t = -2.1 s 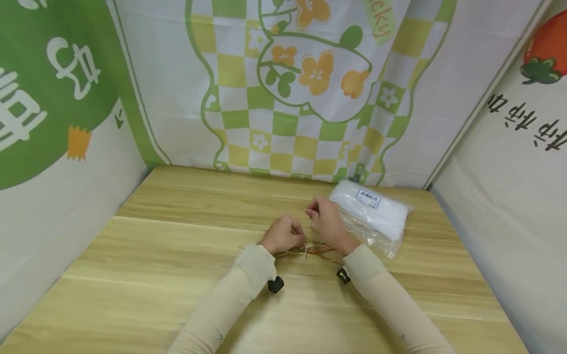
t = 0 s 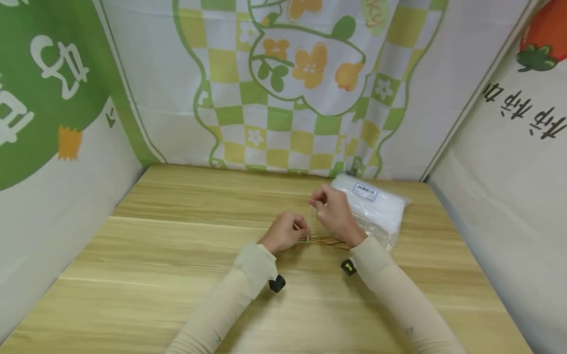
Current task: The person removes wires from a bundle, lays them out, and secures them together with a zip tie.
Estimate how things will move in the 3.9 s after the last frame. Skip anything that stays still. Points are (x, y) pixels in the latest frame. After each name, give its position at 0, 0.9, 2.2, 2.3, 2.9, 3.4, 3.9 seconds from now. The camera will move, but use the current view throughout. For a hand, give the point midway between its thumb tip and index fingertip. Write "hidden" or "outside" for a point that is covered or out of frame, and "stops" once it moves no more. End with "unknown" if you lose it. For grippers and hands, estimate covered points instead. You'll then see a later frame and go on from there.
bundle of colored wires: (310, 240) (313, 234) (293, 228) (293, 228) (293, 227) (290, 226) (283, 229)
white zip tie: (309, 226) (311, 220) (287, 211) (287, 211) (285, 220) (279, 218) (275, 222)
left hand: (301, 231) (301, 235) (280, 231) (280, 230) (270, 231) (249, 227) (226, 226)
right hand: (304, 202) (301, 203) (288, 228) (289, 229) (295, 231) (314, 232) (324, 234)

